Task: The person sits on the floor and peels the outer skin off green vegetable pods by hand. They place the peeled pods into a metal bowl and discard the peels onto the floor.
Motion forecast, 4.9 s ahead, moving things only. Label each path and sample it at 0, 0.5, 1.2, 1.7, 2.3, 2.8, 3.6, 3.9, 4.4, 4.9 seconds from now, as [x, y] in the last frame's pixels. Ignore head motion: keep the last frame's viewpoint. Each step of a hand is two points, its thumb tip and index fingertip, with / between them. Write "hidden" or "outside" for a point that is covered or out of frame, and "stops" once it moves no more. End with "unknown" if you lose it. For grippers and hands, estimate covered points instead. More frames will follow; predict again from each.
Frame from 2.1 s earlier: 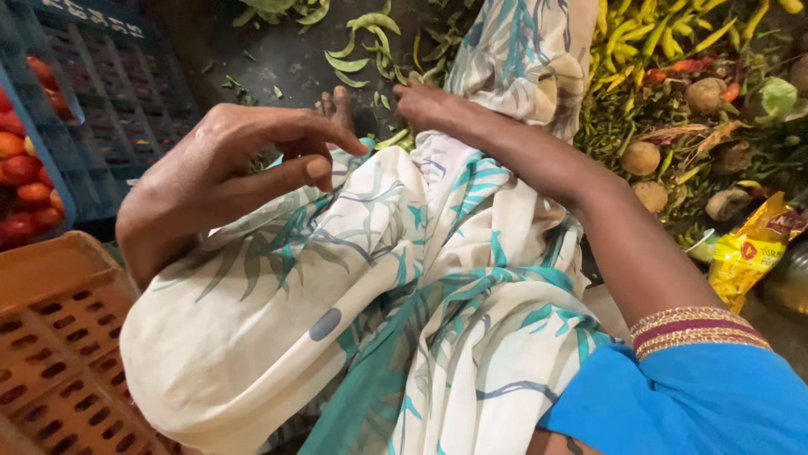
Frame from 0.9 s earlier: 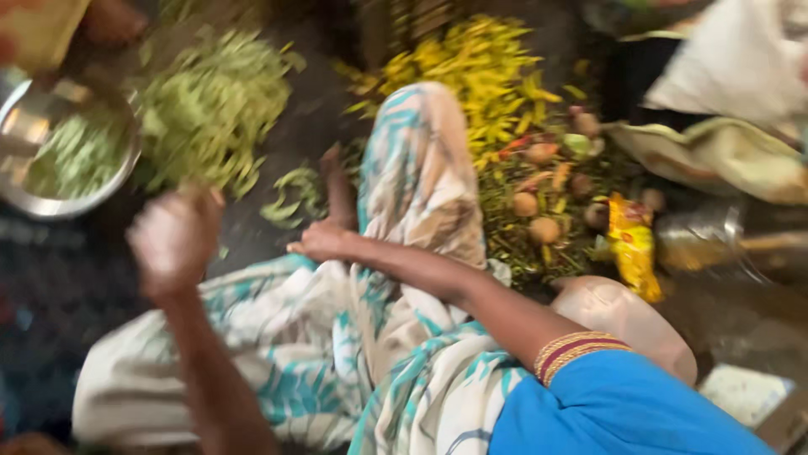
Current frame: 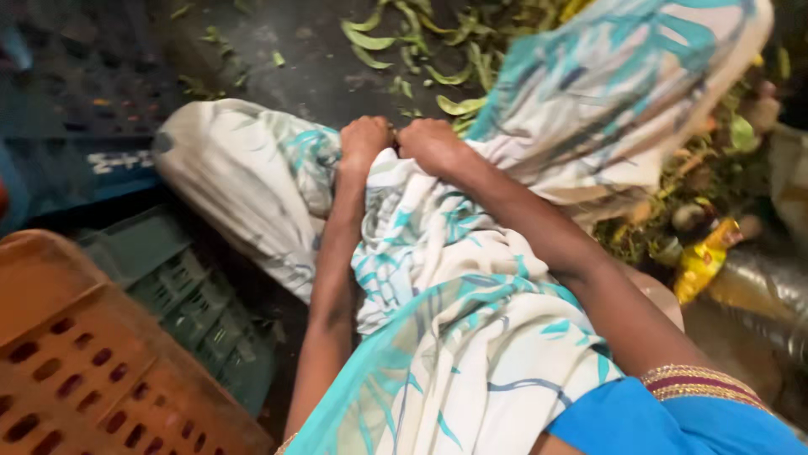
broad green bean pod: hidden outside [374, 1] [382, 33] [387, 45] [384, 53] [397, 9] hidden hidden hidden
left hand: [389, 131]/[382, 130] [358, 28]/[362, 22] [361, 7]/outside [364, 45]/[370, 31] [363, 50]/[359, 31] [372, 56]/[366, 54] [403, 30]/[406, 35] [408, 80]/[401, 73] [398, 61]/[394, 57] [404, 55]/[403, 51]
right hand: [400, 149]/[406, 144] outside [390, 10]/outside [396, 28]/[383, 16] [396, 54]/[398, 41] [400, 54]/[398, 43] outside outside [412, 46]/[395, 35] outside

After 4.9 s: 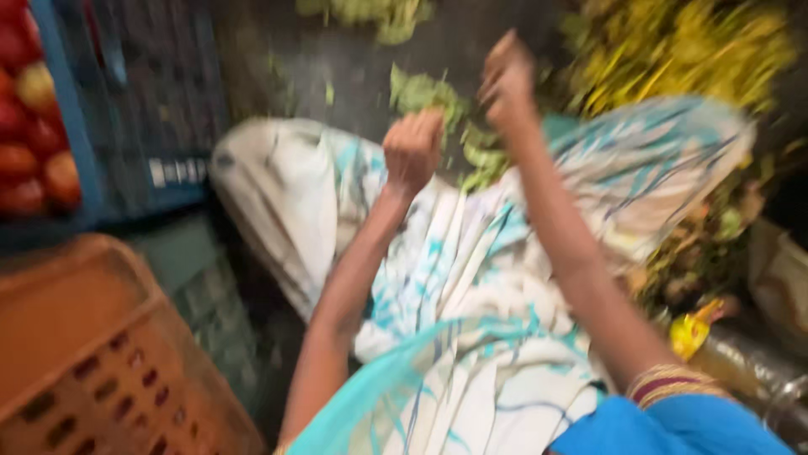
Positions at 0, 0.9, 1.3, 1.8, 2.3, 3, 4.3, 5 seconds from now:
thin yellow-green chili: hidden hidden hidden hidden hidden [441, 125] [435, 136] [361, 104]
green bean pod: hidden [425, 149] [410, 132] [428, 151] hidden hidden hidden hidden
left hand: [437, 124]/[437, 120] [416, 152]/[417, 150] [405, 135]/[415, 138] [424, 152]/[420, 130] [420, 159]/[418, 160] [410, 113]/[407, 94] [416, 138]/[410, 138] [369, 113]/[359, 102]
right hand: [497, 42]/[485, 58] [433, 149]/[432, 134] [440, 126]/[439, 131] [427, 142]/[430, 135] [433, 159]/[431, 153] [516, 74]/[501, 82] [441, 124]/[437, 113] [422, 135]/[424, 126]

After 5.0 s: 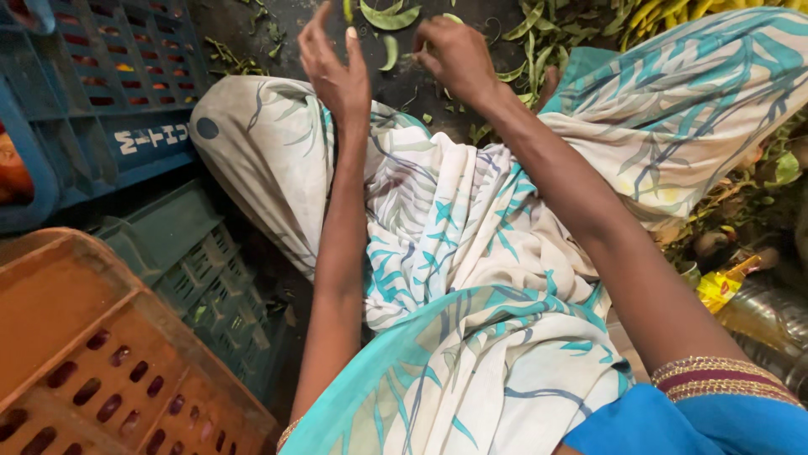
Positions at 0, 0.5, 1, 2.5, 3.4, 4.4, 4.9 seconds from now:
left hand: [352, 29]/[338, 14] [404, 60]/[405, 58] [355, 34]/[371, 29] [430, 13]/[432, 19] [436, 56]/[435, 57] [427, 82]/[414, 33] [417, 53]/[425, 69]

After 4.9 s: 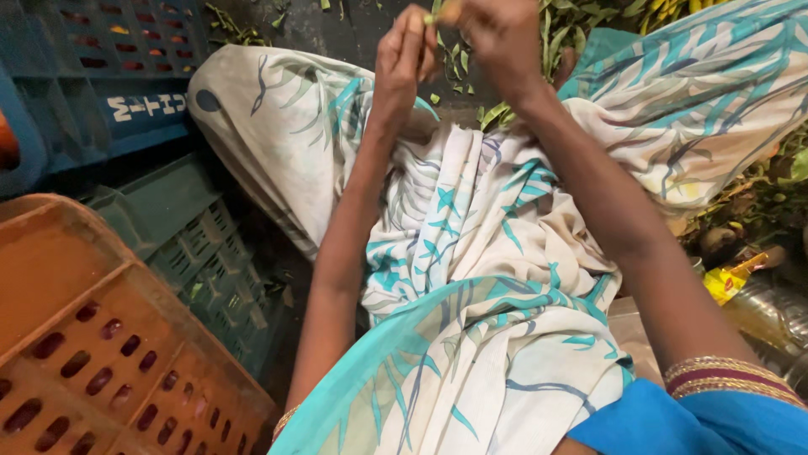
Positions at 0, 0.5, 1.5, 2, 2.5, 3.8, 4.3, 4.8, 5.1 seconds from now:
green bean pod: hidden hidden [420, 8] outside outside hidden hidden hidden hidden
green bean pod: hidden hidden hidden hidden hidden hidden hidden [437, 19] [436, 0]
left hand: [425, 34]/[432, 52] [444, 23]/[434, 18] [445, 29]/[442, 20] outside/[436, 8] [419, 14]/outside [423, 27]/[415, 29] [430, 20]/outside [427, 28]/[422, 23] [420, 26]/[408, 16]
right hand: [477, 17]/[482, 24] outside [459, 34]/[455, 27] outside outside [446, 22]/[447, 7] outside [442, 29]/outside [438, 27]/[437, 8]

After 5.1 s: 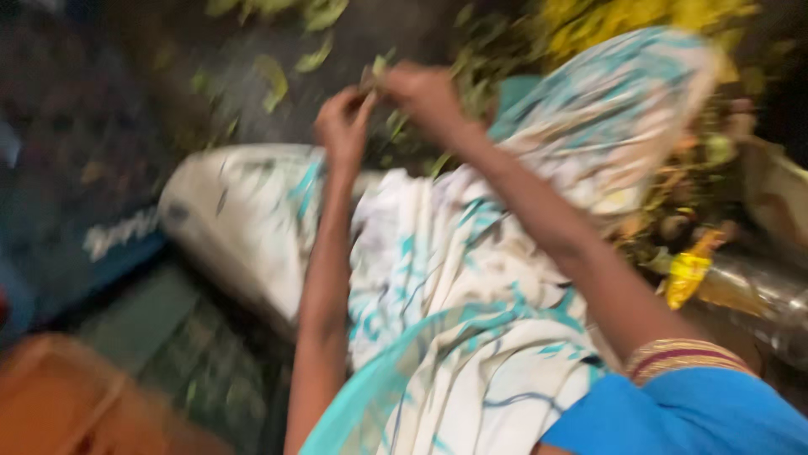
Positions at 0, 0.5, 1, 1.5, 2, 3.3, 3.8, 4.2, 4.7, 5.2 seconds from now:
green bean pod: [376, 76] [372, 50] [381, 58] [378, 64] [381, 65] [370, 76] [374, 71] [379, 66] hidden hidden
left hand: [370, 98]/[359, 93] [368, 53]/[365, 44] [383, 69]/[383, 47] [379, 72]/[378, 53] [384, 82]/[386, 68] [365, 80]/[360, 74] [367, 73]/[364, 64] [379, 91]/[376, 86] [374, 93]/[370, 99] [357, 93]/[359, 91]
right hand: [382, 97]/[376, 83] [383, 58]/[381, 48] [385, 65]/[383, 55] [382, 69]/[381, 61] [383, 71]/[389, 75] [382, 85]/[380, 71] [382, 81]/[386, 70] [394, 85]/[395, 81] [390, 87]/[387, 84] [375, 91]/[377, 80]

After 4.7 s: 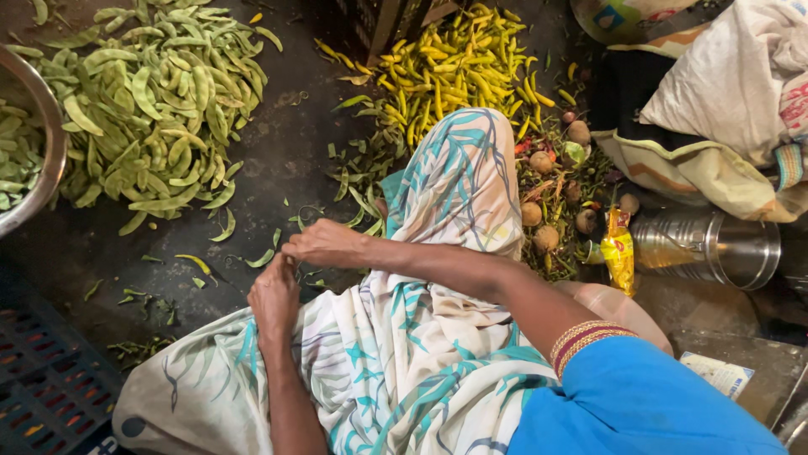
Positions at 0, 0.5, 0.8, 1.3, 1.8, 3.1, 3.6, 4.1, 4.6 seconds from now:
green bean pod: hidden [279, 252] [281, 257] [289, 260] [302, 250] [295, 248] [316, 260] hidden hidden
left hand: [286, 257]/[287, 261] [274, 263]/[276, 260] [286, 261]/[280, 253] [291, 271]/[281, 268] [300, 270]/[292, 262] [294, 265]/[290, 254] [316, 261]/[310, 267] [282, 284]/[272, 273] [300, 264]/[301, 260]
right hand: [297, 246]/[294, 245] [284, 256]/[283, 248] [291, 265]/[283, 257] [299, 257]/[297, 251] [311, 249]/[317, 247] [306, 234]/[307, 233] [322, 261]/[326, 252] [269, 281]/[276, 291] [299, 248]/[288, 243]

